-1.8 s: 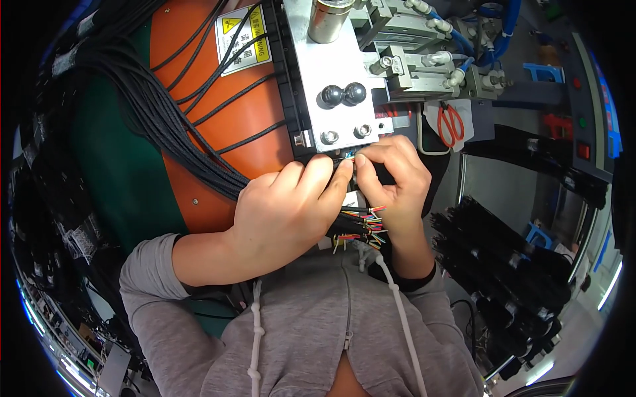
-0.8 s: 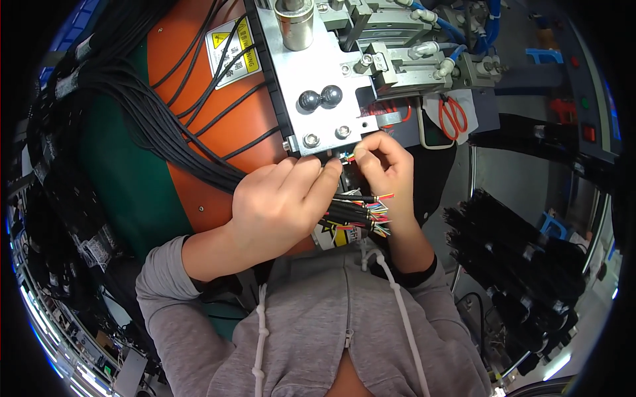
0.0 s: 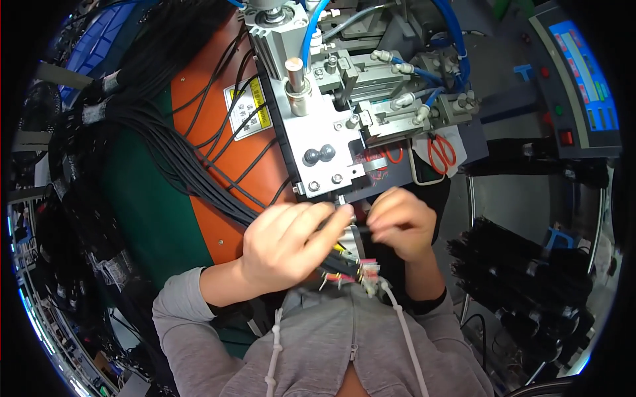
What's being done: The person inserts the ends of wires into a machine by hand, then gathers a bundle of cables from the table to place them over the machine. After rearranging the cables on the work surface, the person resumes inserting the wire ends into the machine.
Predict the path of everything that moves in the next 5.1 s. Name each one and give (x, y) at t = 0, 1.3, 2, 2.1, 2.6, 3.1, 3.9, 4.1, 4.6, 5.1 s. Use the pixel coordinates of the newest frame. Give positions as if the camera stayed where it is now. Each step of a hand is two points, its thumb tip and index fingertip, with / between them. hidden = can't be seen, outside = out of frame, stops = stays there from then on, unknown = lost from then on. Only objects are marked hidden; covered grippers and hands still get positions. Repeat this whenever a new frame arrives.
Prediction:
bundle of black cables with colored wire ends: (187, 167) (198, 178) (195, 174) (193, 174) (207, 172) (203, 173) (200, 173) (202, 173) (199, 175) (194, 174)
left hand: (328, 225)/(334, 211) (324, 232)/(340, 205) (317, 222)/(328, 202) (305, 223)/(312, 206) (335, 230)/(340, 211) (322, 232)/(330, 212) (322, 237)/(344, 220) (327, 235)/(344, 213) (323, 225)/(336, 200) (305, 227)/(315, 203)
right hand: (362, 240)/(367, 231) (354, 195)/(361, 194) (350, 190)/(355, 191) (347, 189)/(355, 186) (350, 233)/(360, 217) (347, 209)/(358, 205) (359, 218)/(361, 213) (354, 207)/(360, 206) (354, 192)/(358, 193) (357, 196)/(360, 191)

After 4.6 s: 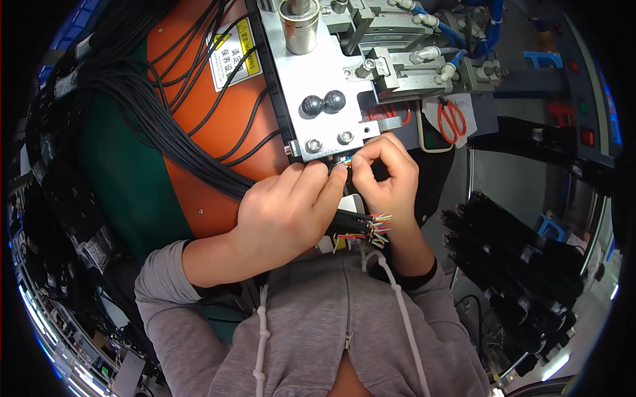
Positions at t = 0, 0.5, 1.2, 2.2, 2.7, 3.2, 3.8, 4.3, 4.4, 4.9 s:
left hand: (320, 196)/(337, 167) (298, 197)/(311, 169) (338, 201)/(335, 181) (318, 196)/(345, 167) (315, 189)/(332, 163) (320, 199)/(343, 173) (332, 204)/(342, 180) (322, 200)/(340, 178) (317, 198)/(344, 178) (314, 200)/(342, 167)
right hand: (356, 158)/(361, 160) (361, 163)/(364, 158) (346, 189)/(366, 180) (353, 164)/(361, 166) (345, 160)/(353, 163) (361, 210)/(371, 199) (354, 197)/(374, 175) (368, 175)/(381, 176) (365, 187)/(373, 186) (355, 163)/(360, 165)

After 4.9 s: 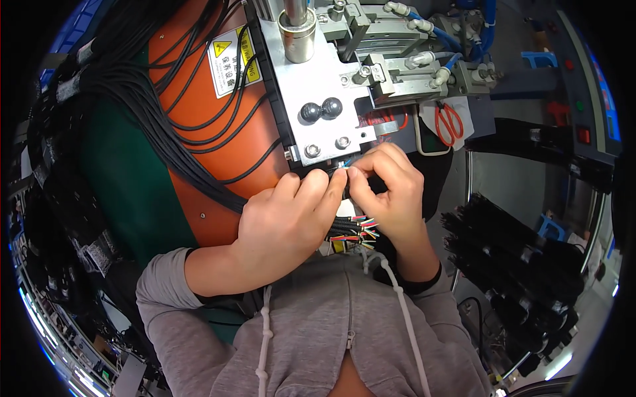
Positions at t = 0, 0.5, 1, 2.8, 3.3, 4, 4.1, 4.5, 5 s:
left hand: (313, 204)/(341, 171) (311, 194)/(325, 171) (338, 210)/(347, 185) (313, 200)/(339, 171) (310, 196)/(326, 172) (337, 211)/(342, 186) (336, 210)/(337, 187) (336, 210)/(337, 190) (321, 213)/(343, 190)
right hand: (354, 166)/(359, 168) (350, 159)/(354, 162) (356, 215)/(365, 205) (355, 165)/(359, 166) (347, 159)/(353, 160) (358, 207)/(373, 186) (357, 198)/(375, 179) (350, 200)/(361, 181) (367, 197)/(371, 190)

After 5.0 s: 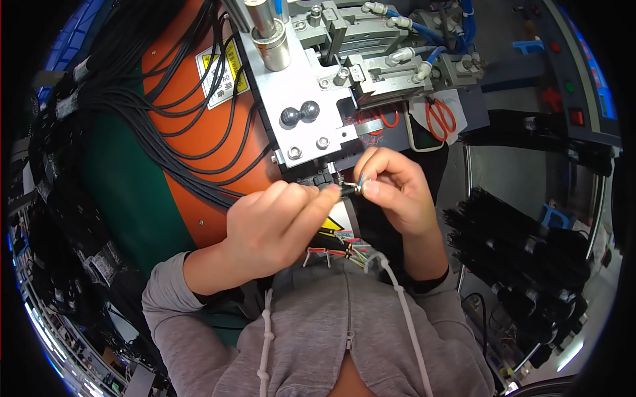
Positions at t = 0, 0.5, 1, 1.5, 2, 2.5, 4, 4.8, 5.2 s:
left hand: (314, 214)/(333, 189) (312, 212)/(339, 187) (302, 198)/(330, 170) (292, 203)/(300, 183) (320, 209)/(332, 188) (318, 205)/(321, 184) (297, 201)/(303, 182) (323, 205)/(327, 185) (325, 208)/(326, 188)
right hand: (357, 195)/(361, 188) (353, 182)/(356, 178) (345, 162)/(350, 165) (347, 156)/(350, 154) (342, 201)/(349, 189) (332, 190)/(342, 178) (340, 160)/(347, 159) (335, 204)/(358, 174) (334, 196)/(345, 182)

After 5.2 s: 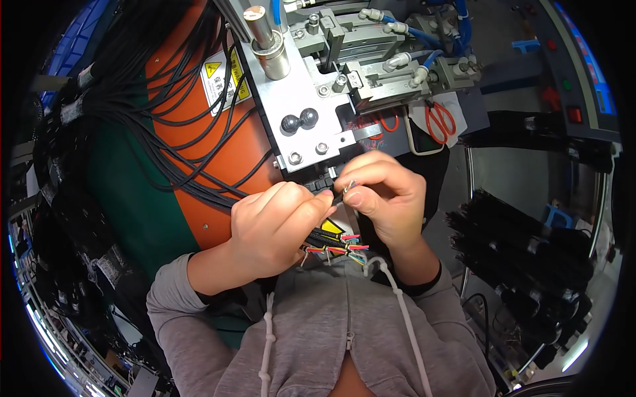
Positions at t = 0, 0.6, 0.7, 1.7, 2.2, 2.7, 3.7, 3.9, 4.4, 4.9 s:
left hand: (326, 211)/(326, 191) (316, 217)/(341, 194) (317, 219)/(345, 194) (301, 204)/(309, 184) (317, 206)/(315, 184) (324, 209)/(323, 189) (308, 214)/(332, 179) (306, 210)/(331, 175) (306, 201)/(317, 178) (319, 205)/(315, 183)
right hand: (334, 199)/(344, 186) (357, 194)/(361, 192) (355, 193)/(360, 191) (340, 162)/(347, 164) (339, 216)/(343, 206) (340, 196)/(358, 184) (347, 167)/(351, 169) (344, 169)/(350, 171) (339, 165)/(344, 166) (347, 199)/(355, 193)

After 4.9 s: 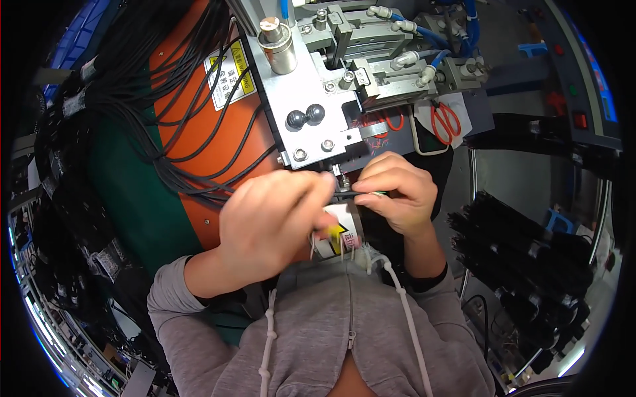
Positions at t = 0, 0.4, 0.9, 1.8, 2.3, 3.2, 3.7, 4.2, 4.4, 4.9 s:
left hand: (322, 204)/(318, 182) (330, 202)/(325, 183) (314, 198)/(322, 179) (307, 203)/(336, 172) (303, 200)/(325, 174) (330, 241)/(335, 217) (321, 205)/(319, 188) (308, 203)/(319, 188) (304, 202)/(320, 184) (312, 205)/(335, 176)
right hand: (351, 199)/(359, 192) (347, 195)/(360, 178) (349, 182)/(360, 174) (346, 166)/(353, 167) (343, 166)/(347, 167) (351, 210)/(358, 195) (335, 199)/(347, 183) (343, 182)/(359, 180) (351, 184)/(361, 179) (349, 170)/(355, 170)

